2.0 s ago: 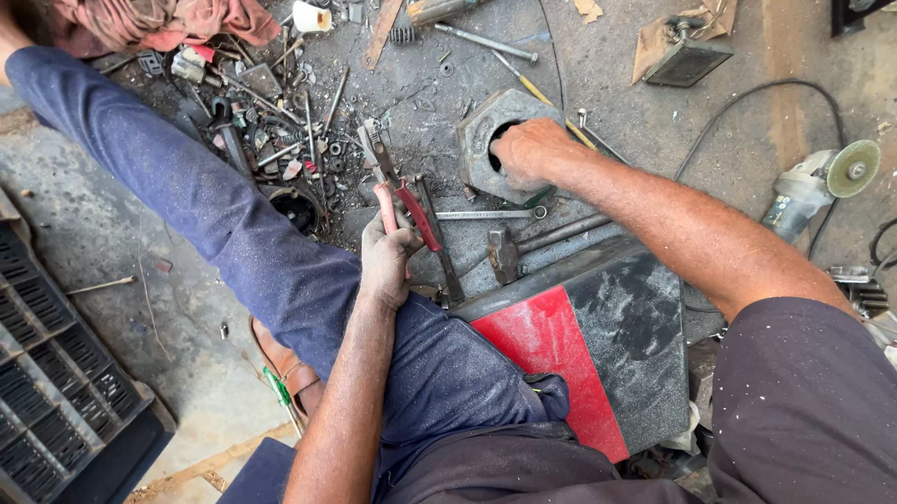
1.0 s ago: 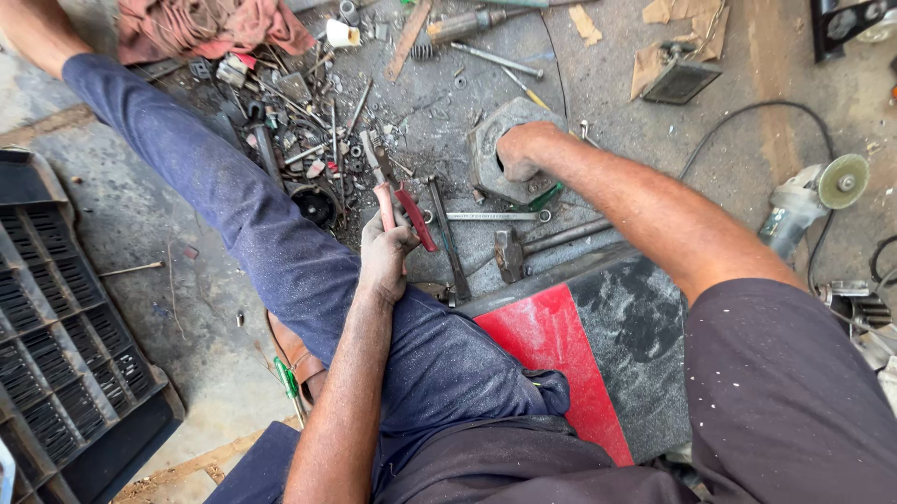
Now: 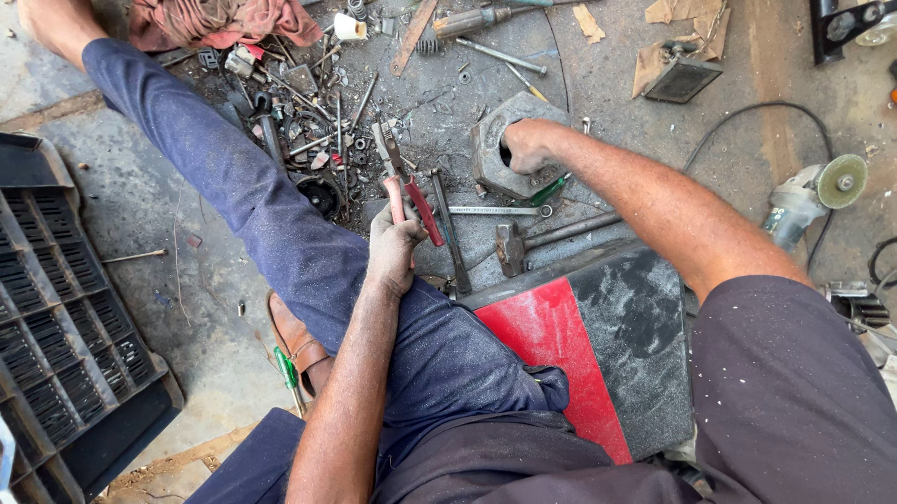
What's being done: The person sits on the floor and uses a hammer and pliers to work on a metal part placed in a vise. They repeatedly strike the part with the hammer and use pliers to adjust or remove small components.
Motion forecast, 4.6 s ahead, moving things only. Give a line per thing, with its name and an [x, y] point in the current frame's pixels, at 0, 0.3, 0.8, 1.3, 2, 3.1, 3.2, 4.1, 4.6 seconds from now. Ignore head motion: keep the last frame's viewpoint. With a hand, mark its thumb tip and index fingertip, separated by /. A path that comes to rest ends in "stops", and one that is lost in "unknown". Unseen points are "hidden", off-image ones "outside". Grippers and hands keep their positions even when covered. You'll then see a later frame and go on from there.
left hand: [420, 233]/[415, 222] [418, 235]/[418, 213] [418, 236]/[414, 224] [418, 234]/[412, 222] [419, 234]/[415, 223] [417, 235]/[420, 205] [417, 235]/[420, 200] [423, 231]/[420, 219] [425, 231]/[427, 209]

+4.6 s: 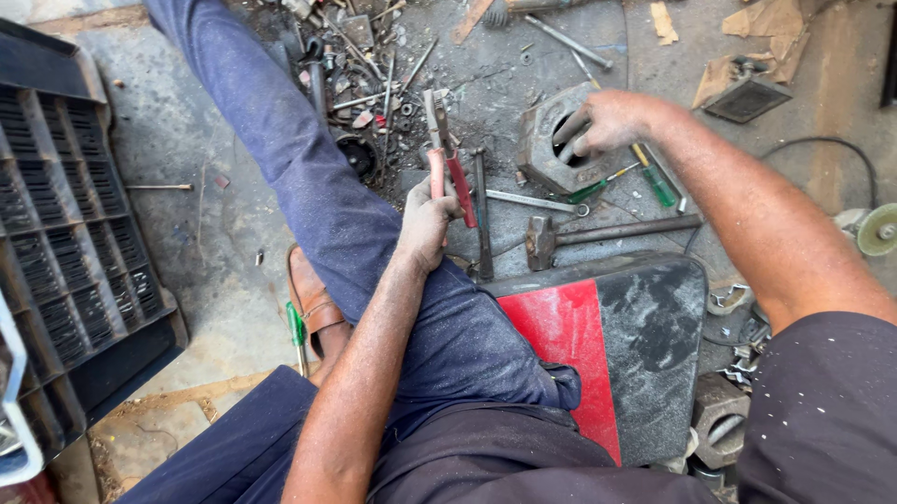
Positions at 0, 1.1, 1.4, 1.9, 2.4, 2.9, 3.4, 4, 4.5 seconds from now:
red-handled pliers: [442, 151] [446, 149] [467, 151] [458, 153] [442, 148] [435, 144] [430, 146] [428, 146] [423, 142]
steel-handled hammer: [579, 237] [579, 237] [579, 237] [579, 237] [579, 237] [579, 237] [579, 237] [579, 237] [605, 245]
hexagonal iron weight: [568, 137] [588, 135] stops
small silver metal part: hidden [545, 178] [501, 196] [496, 195] [575, 174] [593, 176] stops
left hand: [458, 211]/[464, 189] [472, 200]/[470, 185] [491, 206]/[489, 181] [486, 203]/[486, 180] [471, 194]/[469, 174] [464, 192]/[465, 174] [459, 193]/[461, 177] stops
right hand: [575, 157]/[557, 144] [539, 182]/[534, 168] [499, 200]/[498, 192] [498, 201]/[497, 191] [568, 180]/[570, 170] [586, 181]/[595, 158] [585, 181]/[593, 161] [605, 198]/[610, 191] [604, 243]/[611, 232]

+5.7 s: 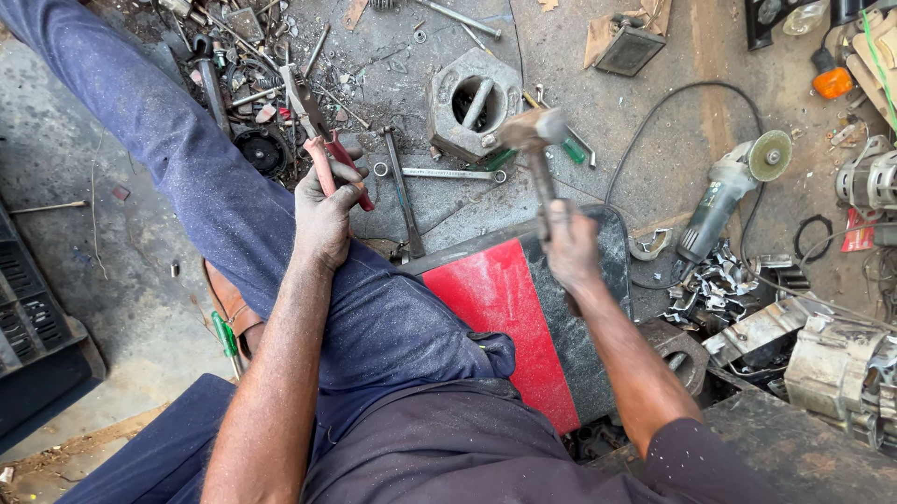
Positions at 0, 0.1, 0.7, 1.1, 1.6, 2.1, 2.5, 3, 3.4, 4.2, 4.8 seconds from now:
red-handled pliers: [317, 134] [315, 136] [306, 133] [305, 128] [335, 147] [364, 160] [377, 144] stops
steel-handled hammer: [540, 171] [592, 158] [548, 169] [650, 121] [493, 223] [550, 211] stops
small silver metal part: [488, 141] [488, 141] [488, 141] [488, 141] [488, 141] [477, 136] [455, 173] [451, 229] [497, 333] [527, 329] [571, 329]
small broken metal fragment: hidden hidden hidden hidden hidden hidden hidden [468, 211] [502, 269] [529, 280] [597, 222]
left hand: [361, 192]/[358, 181] [359, 191]/[354, 182] [350, 190]/[344, 152] [350, 183]/[346, 148] [363, 196]/[362, 185] [367, 201]/[359, 184] [440, 186]/[432, 165] [433, 205]/[444, 191] [469, 279]/[471, 253] [496, 287]/[489, 261] [525, 299]/[528, 282]
right hand: [552, 204]/[538, 220] [602, 205]/[572, 222] [561, 190]/[552, 212] [648, 180]/[613, 185] [503, 237]/[526, 230] [473, 151]/[478, 133] [458, 184]/[469, 169] [457, 224]/[471, 201] [481, 279]/[492, 260] [508, 283]/[515, 273] [590, 217]/[589, 204]

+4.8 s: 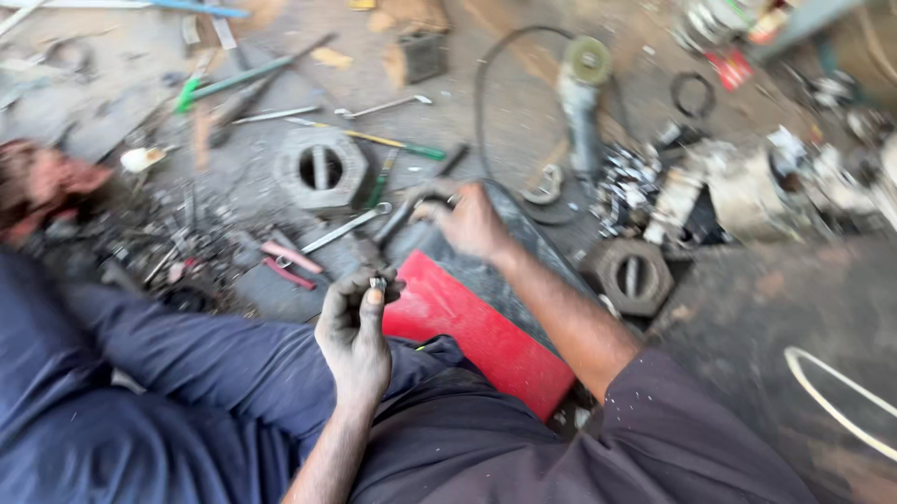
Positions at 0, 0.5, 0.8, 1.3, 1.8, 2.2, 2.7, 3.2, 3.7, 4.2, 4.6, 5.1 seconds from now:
steel-handled hammer: [395, 224] [395, 224] [395, 224] [395, 224] [395, 224] [395, 224] [395, 224] [395, 224] [383, 232] [323, 236] [339, 221] [115, 316]
small silver metal part: [377, 284] [402, 306] [393, 308] [398, 290] [370, 293] [358, 195] [354, 193] [353, 185] stops
small broken metal fragment: [428, 210] [548, 171] [559, 181] hidden hidden hidden hidden hidden hidden hidden hidden hidden
left hand: [375, 290]/[376, 278] [397, 311]/[398, 291] [391, 310]/[396, 292] [390, 291]/[393, 279] [372, 285]/[363, 279] [221, 405]/[215, 391] outside outside outside outside outside outside
right hand: [419, 210]/[412, 202] [545, 182]/[546, 159] [559, 209]/[561, 197] [454, 250]/[450, 232] [393, 277]/[385, 265] [371, 196]/[366, 181] [366, 186]/[363, 181] [386, 159]/[388, 155] [419, 216]/[415, 195] [406, 192]/[417, 211] [397, 190]/[416, 195] [392, 142]/[394, 164]

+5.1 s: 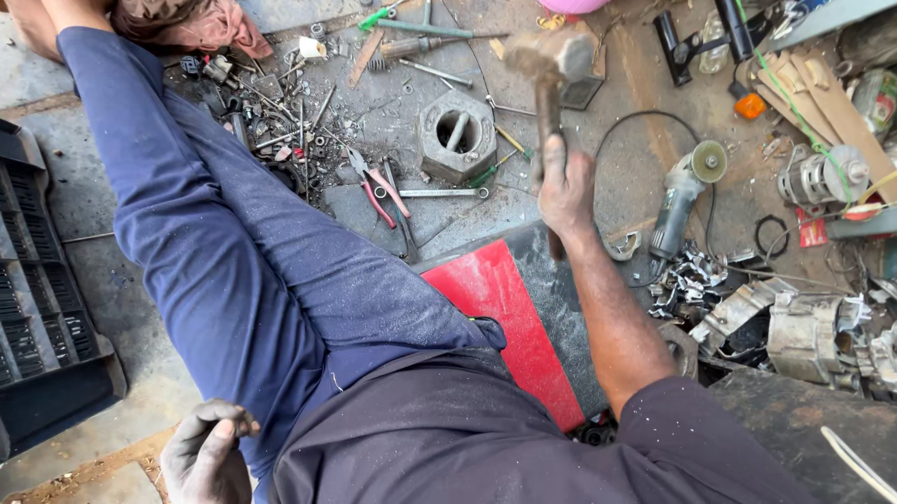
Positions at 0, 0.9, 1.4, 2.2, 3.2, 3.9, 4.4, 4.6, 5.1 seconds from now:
steel-handled hammer: [549, 112] [505, 238] [491, 234] stops
small silver metal part: [469, 158] [469, 158] [470, 162] [409, 286] [390, 288] [387, 287] [384, 282] [383, 285] [394, 281]
left hand: [223, 426]/[234, 416] [209, 395]/[228, 388] [205, 401]/[225, 386] [423, 293]/[409, 269] [399, 284]/[392, 276] [392, 283]/[398, 281] [393, 288]/[390, 275] stops
right hand: [556, 143]/[533, 163] [505, 246]/[524, 238] [478, 169]/[466, 156] [423, 283]/[435, 265] [412, 270]/[404, 268] [402, 279]/[398, 266] [400, 282]/[404, 264] [398, 288]/[404, 271] [409, 277]/[414, 269]

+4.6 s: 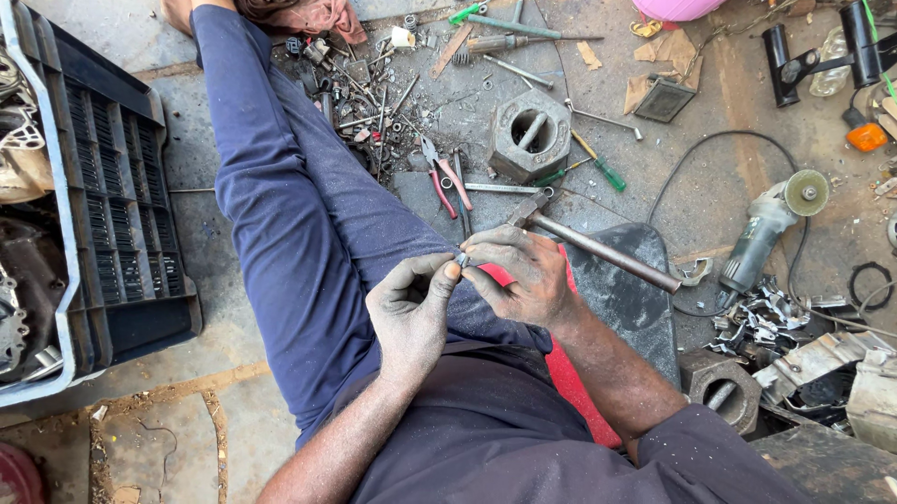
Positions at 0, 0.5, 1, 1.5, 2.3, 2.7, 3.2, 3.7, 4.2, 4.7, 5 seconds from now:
steel-handled hammer: [565, 234] [565, 234] [565, 234] [565, 234] [565, 234] [557, 224] [564, 246] [653, 100] [567, 172] [566, 170] [585, 176]
small silver metal part: [462, 259] [469, 258] [549, 148] [539, 157] [538, 157] [538, 157] [538, 157] [538, 157] hidden hidden hidden
left hand: [455, 270]/[453, 260] [459, 268]/[456, 257] [462, 271]/[463, 261] [457, 274]/[460, 264] [451, 276]/[455, 267] [457, 278]/[461, 269] [452, 278]/[456, 272] stops
right hand: [461, 269]/[471, 253] [472, 261]/[478, 253] [554, 158]/[554, 156] [543, 162]/[538, 153] [549, 168]/[549, 156] [538, 232]/[547, 224] [543, 272]/[557, 276] [634, 166]/[615, 174] [562, 187]/[567, 202] [560, 195]/[569, 210] [579, 193]/[580, 208]

